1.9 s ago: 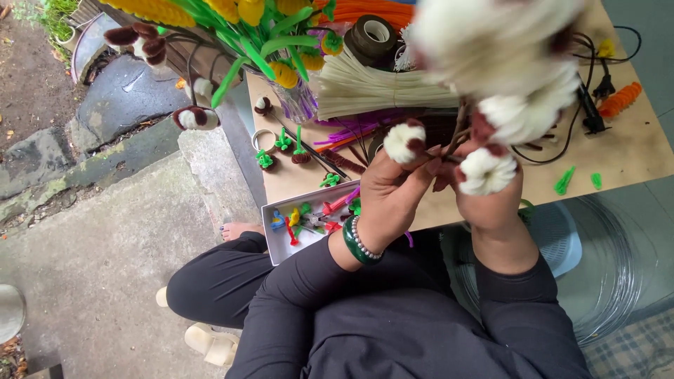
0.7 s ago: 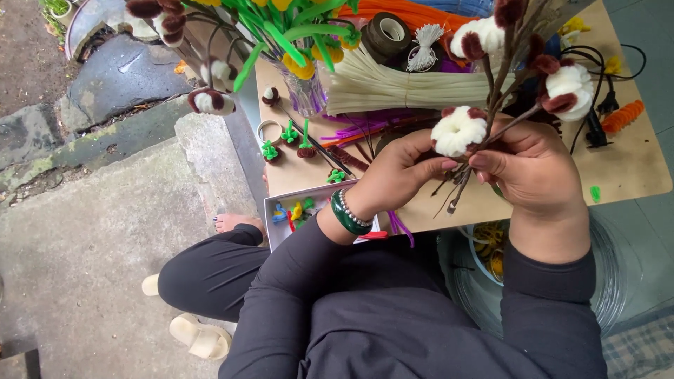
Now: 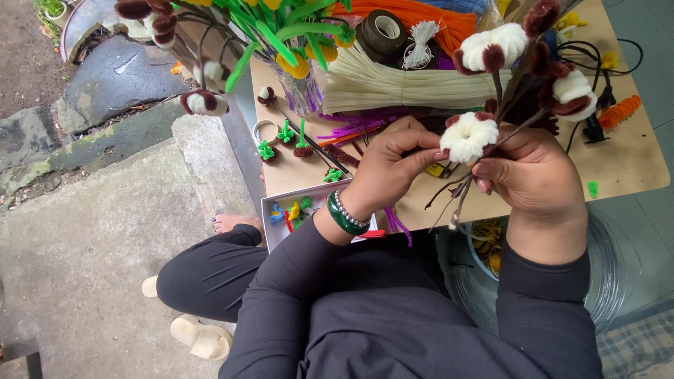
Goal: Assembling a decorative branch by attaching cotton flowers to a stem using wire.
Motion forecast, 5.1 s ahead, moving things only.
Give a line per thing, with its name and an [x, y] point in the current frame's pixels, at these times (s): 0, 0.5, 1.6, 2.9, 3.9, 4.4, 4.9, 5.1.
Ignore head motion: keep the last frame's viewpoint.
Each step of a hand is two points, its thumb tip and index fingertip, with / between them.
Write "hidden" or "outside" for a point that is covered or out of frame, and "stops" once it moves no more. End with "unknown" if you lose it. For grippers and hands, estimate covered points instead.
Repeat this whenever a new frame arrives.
cotton flower branch: [505, 105] [521, 106] [525, 125] [519, 122] [510, 140] [524, 128] [535, 129] [531, 131]
left hand: [442, 157]/[446, 149] [446, 160]/[454, 152] [434, 154]/[436, 144] [441, 167]/[438, 160] [433, 171]/[431, 180] [434, 188]/[447, 174] [424, 177]/[426, 163] [415, 164]/[409, 166]
right hand: [481, 165]/[474, 146] [486, 163]/[485, 153] [451, 160]/[465, 141] [429, 173]/[438, 152] [436, 172]/[429, 152] [460, 166]/[453, 165] [476, 164]/[469, 160] [470, 164]/[467, 160]

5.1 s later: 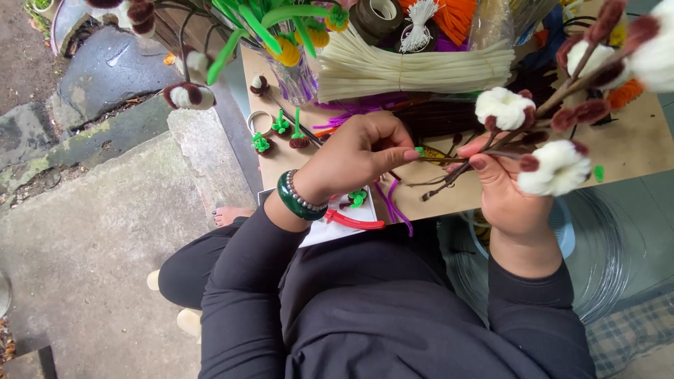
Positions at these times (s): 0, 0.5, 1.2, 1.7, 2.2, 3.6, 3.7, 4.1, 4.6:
cotton flower branch: [537, 118] [546, 136] [560, 127] [542, 132] [503, 93] [526, 184] [531, 183] [520, 144] [541, 120]
left hand: [414, 156]/[408, 158] [468, 208]/[472, 194] [459, 150]/[474, 103] [426, 141]/[435, 124] [396, 129]/[408, 106] [423, 208]/[414, 218] [427, 204]/[423, 220] [432, 194]/[437, 192] [430, 181]/[438, 168]
right hand: [472, 154]/[469, 151] [486, 133]/[491, 129] [495, 134]/[485, 131] [477, 143]/[460, 124] [418, 156]/[419, 155] [403, 160]/[393, 159] [387, 159]/[381, 160] [457, 232]/[462, 230] [427, 158]/[399, 115]

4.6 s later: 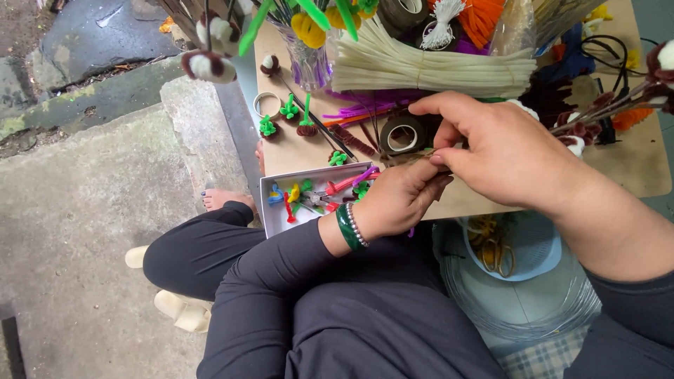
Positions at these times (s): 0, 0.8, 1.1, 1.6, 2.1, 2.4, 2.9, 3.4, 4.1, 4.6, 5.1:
cotton flower branch: [563, 128] [532, 126] [545, 144] [549, 188] [548, 194] [556, 178] [581, 151] [587, 156] [342, 166] [269, 159] [269, 178]
left hand: [443, 180]/[453, 168] [427, 188]/[438, 171] [444, 183]/[442, 168] [442, 200]/[442, 184] [445, 200]/[448, 199] [443, 191]/[443, 198] [425, 148]/[406, 69] [358, 124]/[372, 113] [456, 204]/[464, 159] [400, 183]/[391, 179] [369, 195]/[382, 178]
right hand: [447, 156]/[421, 109] [449, 198]/[446, 196] [442, 206]/[443, 201] [455, 197]/[441, 186] [453, 204]/[445, 191] [459, 198]/[445, 177] [513, 160]/[503, 157] [538, 170]/[536, 165] [476, 187]/[478, 177] [421, 181]/[431, 178] [450, 190]/[398, 189]

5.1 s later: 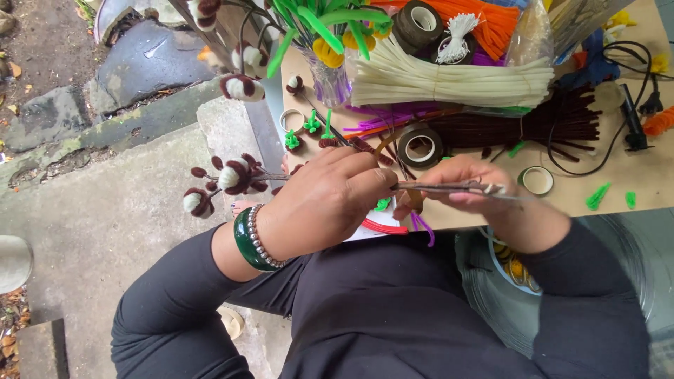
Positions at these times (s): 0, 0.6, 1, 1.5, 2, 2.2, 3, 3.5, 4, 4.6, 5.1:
cotton flower branch: [290, 179] [232, 176] [254, 160] [275, 158] [275, 155] [269, 162] [263, 186] [219, 157] [350, 160] [291, 126] [360, 115]
brown floral tape roll: [419, 147] [419, 147] [419, 147] [419, 147] [419, 147] [419, 147] [419, 147] [417, 148] [416, 167] [414, 195] [414, 195]
left hand: [381, 196]/[393, 180] [329, 133]/[348, 99] [301, 135]/[324, 103] [367, 141]/[390, 101] [380, 147]/[406, 101] [379, 151]/[395, 115] [376, 166]/[403, 149] [337, 193]/[372, 175] [356, 164]/[382, 147] [321, 115]/[347, 80] [396, 101]/[433, 58]
right hand: [461, 193]/[410, 192] [406, 200]/[397, 206] [418, 209]/[416, 214] [458, 168]/[460, 191] [409, 178]/[422, 162] [411, 162]/[426, 164] [424, 132]/[403, 134] [444, 139]/[435, 116] [553, 208]/[553, 225] [449, 160]/[430, 130] [441, 85]/[467, 80]

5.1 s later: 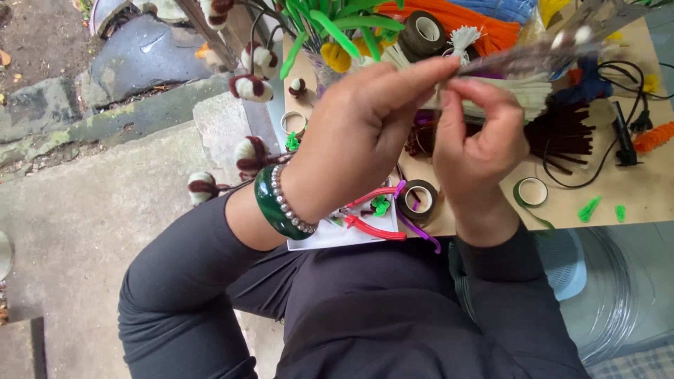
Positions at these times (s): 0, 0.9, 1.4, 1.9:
cotton flower branch: [374, 116] [360, 118] [356, 126] [340, 127]
brown floral tape roll: [418, 199] [414, 192] [424, 174] [416, 198]
left hand: [409, 104]/[451, 64] [411, 106]/[450, 69] [401, 136]/[439, 87] [384, 126]/[418, 89]
right hand: [450, 92]/[477, 88] [423, 203]/[430, 188] [434, 191]/[427, 180] [429, 175]/[443, 147]

